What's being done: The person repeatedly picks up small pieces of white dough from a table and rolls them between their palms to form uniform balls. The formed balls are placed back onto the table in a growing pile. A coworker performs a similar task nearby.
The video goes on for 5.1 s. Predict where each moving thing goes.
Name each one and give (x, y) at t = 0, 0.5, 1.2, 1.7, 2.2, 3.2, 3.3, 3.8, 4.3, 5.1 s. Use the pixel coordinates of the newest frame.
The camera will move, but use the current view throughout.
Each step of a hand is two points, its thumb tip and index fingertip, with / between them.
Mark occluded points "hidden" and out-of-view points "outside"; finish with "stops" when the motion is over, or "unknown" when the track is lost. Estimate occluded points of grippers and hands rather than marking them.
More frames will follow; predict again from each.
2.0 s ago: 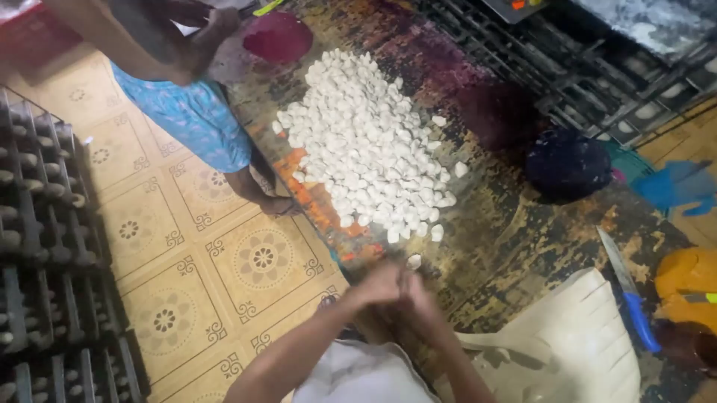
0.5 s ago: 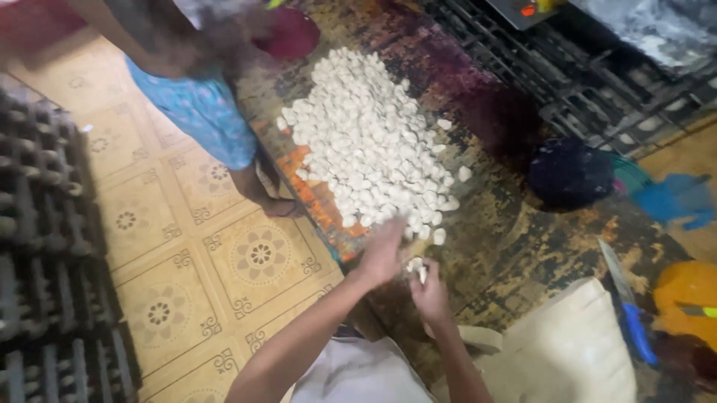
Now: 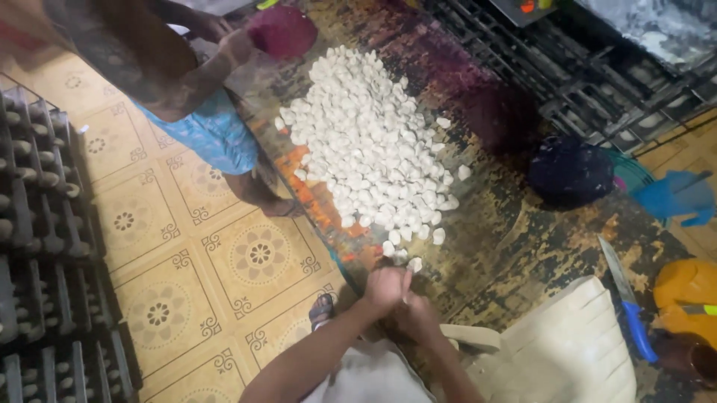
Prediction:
short white dough strip: (464, 334) (454, 326) (452, 328) (457, 322) (441, 276) (448, 333) (447, 330) (443, 316) (433, 301) (415, 276)
left hand: (410, 268)/(400, 295) (400, 289)/(401, 297) (406, 292)/(406, 289) (418, 253)/(411, 266) (411, 232)/(409, 233) (422, 284)/(405, 298) (421, 280)/(405, 299) (407, 294)/(415, 290) (413, 287)/(405, 306) (413, 238)/(408, 217)
right hand: (400, 310)/(401, 296) (398, 308)/(402, 285) (412, 276)/(397, 281) (414, 292)/(414, 300) (433, 276)/(440, 283) (409, 308)/(410, 304) (404, 314)/(408, 312) (402, 304)/(406, 281) (402, 316)/(420, 284) (413, 290)/(418, 275)

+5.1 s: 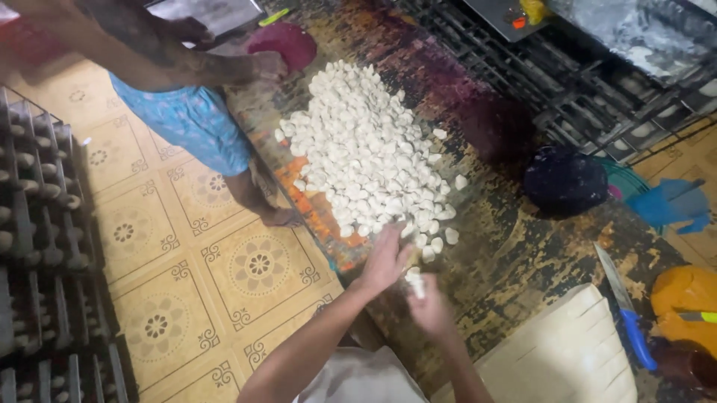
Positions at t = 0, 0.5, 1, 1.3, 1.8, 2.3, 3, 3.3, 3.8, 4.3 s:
short white dough strip: (416, 282) (408, 296) (401, 310) (426, 290) hidden hidden (384, 306) (393, 306) (407, 306) hidden
left hand: (413, 243)/(408, 223) (416, 284)/(408, 300) (413, 270)/(399, 295) (405, 282)/(419, 263) (417, 289)/(405, 302) (418, 304)/(411, 307) (414, 242)/(405, 226) (404, 308)/(405, 313) (411, 271)/(401, 298) (407, 321)/(412, 323)
right hand: (413, 295)/(418, 280) (399, 307)/(410, 299) (398, 311)/(407, 322) (434, 281)/(424, 273) (407, 316)/(415, 327) (404, 320)/(406, 293) (376, 307)/(383, 309) (401, 317)/(403, 298) (402, 310)/(407, 313) (400, 331)/(406, 311)

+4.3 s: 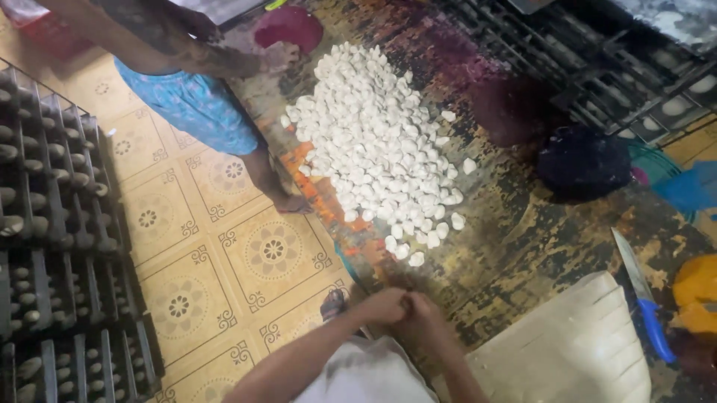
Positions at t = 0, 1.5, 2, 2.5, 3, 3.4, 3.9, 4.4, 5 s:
long white dough strip: hidden hidden (547, 327) (527, 311) (412, 304) (424, 298) (459, 340) (468, 331) (465, 342)
left hand: (402, 308)/(408, 311) (426, 300)/(427, 296) (534, 323)/(522, 317) (593, 286)/(591, 270) (362, 264)/(365, 264) (376, 292)/(375, 267) (406, 316)/(404, 311) (404, 264)/(400, 236) (365, 300)/(367, 305)
right hand: (396, 319)/(402, 299) (469, 331)/(476, 318) (578, 356)/(574, 346) (595, 315)/(597, 306) (455, 336)/(492, 311) (464, 344)/(478, 351) (524, 360)/(512, 334) (419, 290)/(436, 270) (368, 313)/(374, 303)

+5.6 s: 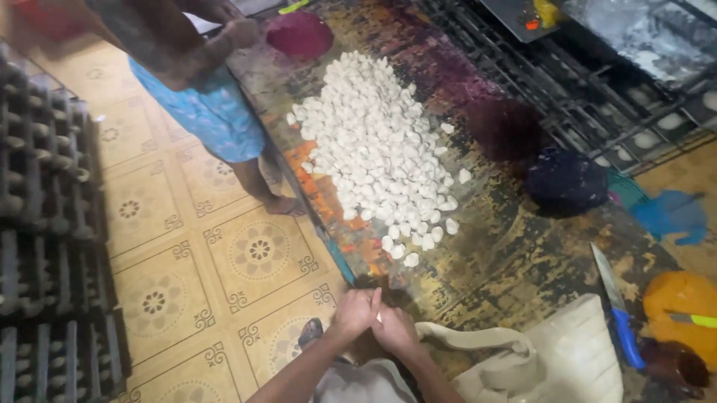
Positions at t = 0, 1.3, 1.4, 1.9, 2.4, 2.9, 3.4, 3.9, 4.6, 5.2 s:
left hand: (378, 287)/(375, 315) (386, 254)/(377, 231) (395, 264)/(393, 258) (382, 283)/(378, 306) (395, 312)/(391, 302) (379, 265)/(380, 284) (390, 293)/(388, 312) (388, 261)/(377, 231) (377, 249)/(372, 240) (380, 270)/(379, 295)
right hand: (373, 307)/(375, 315) (374, 300)/(373, 301) (383, 294)/(390, 279) (377, 307)/(380, 310) (386, 314)/(384, 297) (378, 310)/(378, 321) (377, 327)/(387, 299) (385, 299)/(388, 292) (367, 321)/(368, 327) (384, 309)/(382, 317)

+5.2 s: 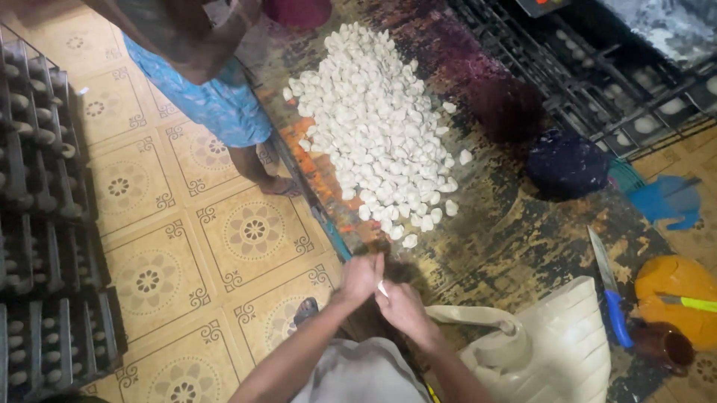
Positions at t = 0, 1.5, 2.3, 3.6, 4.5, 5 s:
long white dough strip: (462, 315) (463, 322) (464, 318) (465, 329) (461, 331) (470, 332)
left hand: (379, 252)/(378, 277) (379, 252)/(381, 275) (369, 255)/(383, 267) (403, 284)/(397, 302) (394, 264)/(392, 284) (405, 290)/(396, 302)
right hand: (382, 290)/(381, 298) (385, 299)/(381, 309) (381, 302)/(379, 311) (399, 288)/(401, 306) (393, 303)/(392, 306) (395, 315)/(397, 302)

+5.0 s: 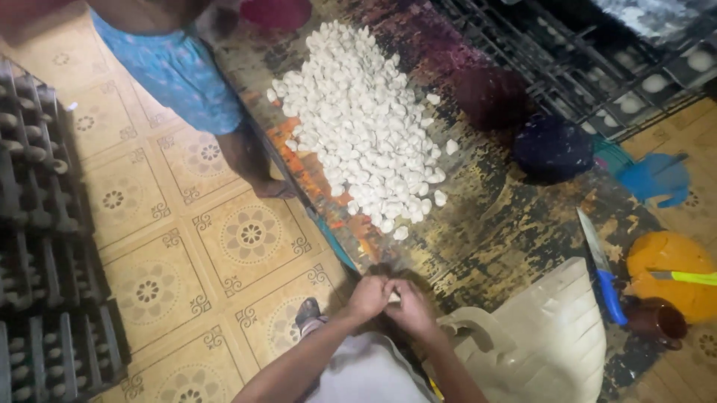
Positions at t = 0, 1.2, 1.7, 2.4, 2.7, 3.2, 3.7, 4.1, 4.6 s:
long white dough strip: (462, 318) (459, 319) (451, 318) (448, 317) (443, 321) (440, 318) (395, 284) (436, 316) (422, 283)
left hand: (395, 281)/(388, 293) (406, 255)/(399, 224) (396, 263)/(388, 278) (395, 269)/(390, 286) (397, 244)/(403, 216) (388, 268)/(391, 287) (397, 279)/(395, 285) (398, 285)/(392, 292) (402, 242)/(393, 206)
right hand: (387, 306)/(389, 293) (398, 272)/(405, 252) (388, 294)/(389, 294) (389, 287)/(393, 298) (402, 268)/(412, 255) (388, 291)/(393, 295) (391, 293)/(395, 275) (396, 274)/(390, 290) (410, 269)/(418, 251)

